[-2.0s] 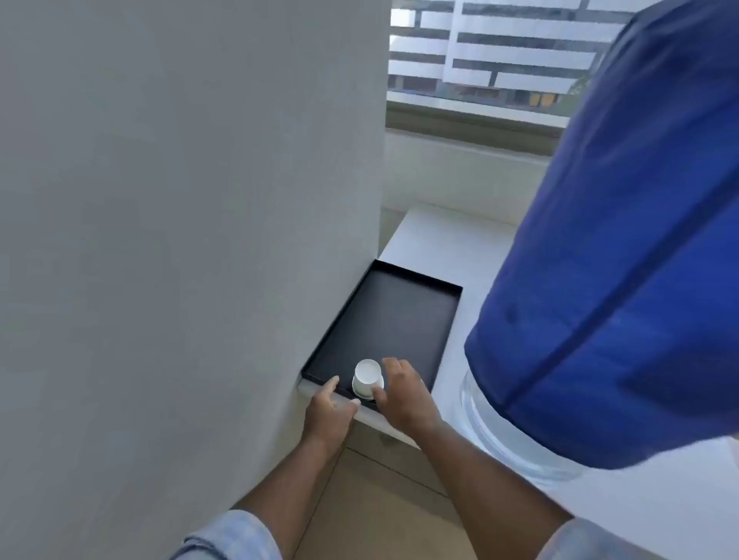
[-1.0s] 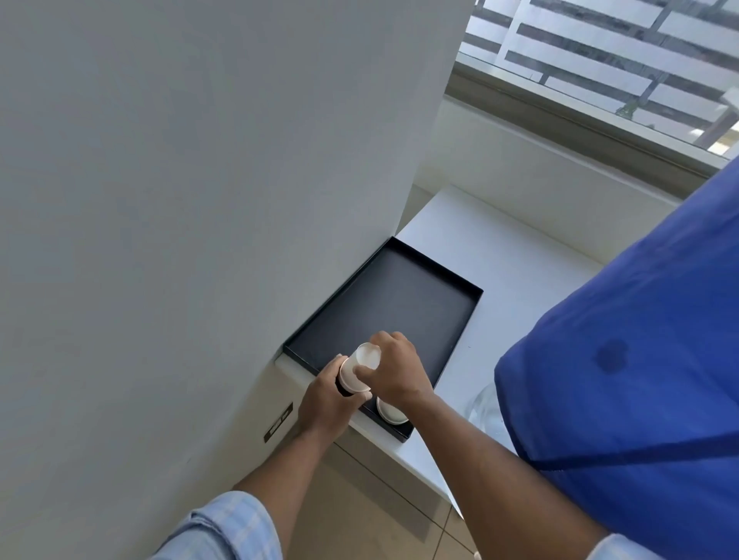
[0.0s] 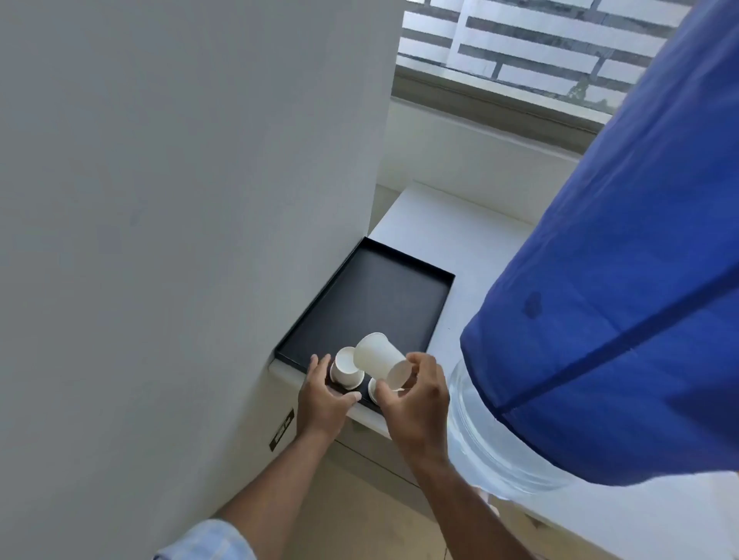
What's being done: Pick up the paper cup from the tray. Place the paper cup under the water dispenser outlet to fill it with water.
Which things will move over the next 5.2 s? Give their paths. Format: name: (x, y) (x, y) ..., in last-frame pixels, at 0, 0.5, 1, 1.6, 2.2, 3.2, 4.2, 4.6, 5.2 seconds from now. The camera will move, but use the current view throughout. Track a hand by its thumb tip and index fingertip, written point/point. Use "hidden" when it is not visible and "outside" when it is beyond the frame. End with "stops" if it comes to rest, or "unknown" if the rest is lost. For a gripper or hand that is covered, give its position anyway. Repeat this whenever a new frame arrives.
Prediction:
white paper cup: (382, 360) (391, 421) (413, 500) (457, 546) (495, 534) (483, 531) stops
white dispenser tap lever: hidden (492, 523) (492, 523) (492, 523) hidden (488, 510) stops
left hand: (360, 398)/(333, 358) (380, 400)/(369, 386) (429, 541)/(409, 453) (461, 540)/(469, 498) (493, 550)/(495, 538) (505, 513)/(500, 512) (487, 509)/(494, 505) stops
right hand: (380, 383)/(403, 360) (382, 457)/(413, 439) (379, 531)/(424, 482) outside/(458, 548) (471, 538)/(497, 531) (454, 540)/(489, 521) (460, 544)/(492, 524) (459, 543)/(491, 523) (456, 537)/(490, 521)

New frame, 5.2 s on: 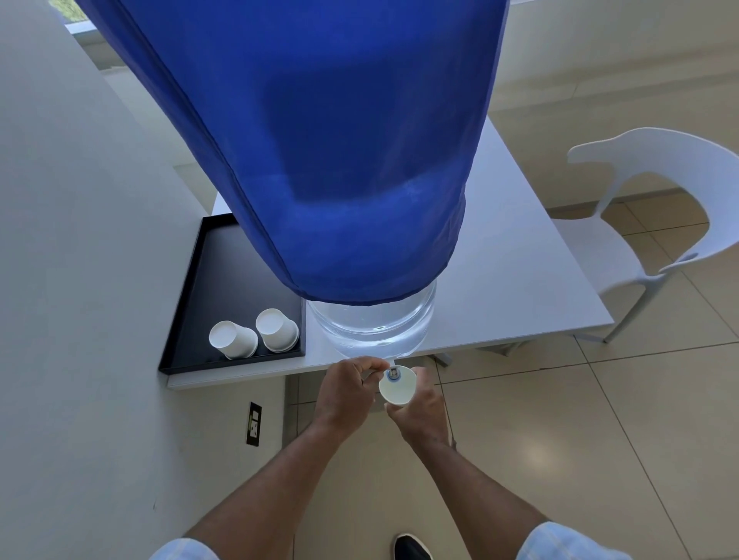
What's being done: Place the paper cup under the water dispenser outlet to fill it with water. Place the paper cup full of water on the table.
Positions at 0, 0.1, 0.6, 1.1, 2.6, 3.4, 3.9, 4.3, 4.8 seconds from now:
white paper cup: (397, 387) (397, 387) (398, 387) (396, 388) (403, 388) (443, 383) (493, 323) (484, 305) (476, 302)
left hand: (380, 371)/(387, 365) (382, 372)/(387, 366) (383, 371)/(387, 366) (384, 366)/(389, 362) (389, 392)/(389, 385) (397, 388)/(396, 367) (397, 390)/(397, 370) (397, 388)/(396, 364) (397, 389)/(395, 362)
right hand: (384, 406)/(403, 377) (383, 406)/(403, 377) (384, 405)/(401, 377) (382, 405)/(400, 376) (389, 406)/(406, 378) (426, 398)/(451, 372) (472, 336)/(503, 316) (466, 317)/(495, 299) (460, 316)/(487, 294)

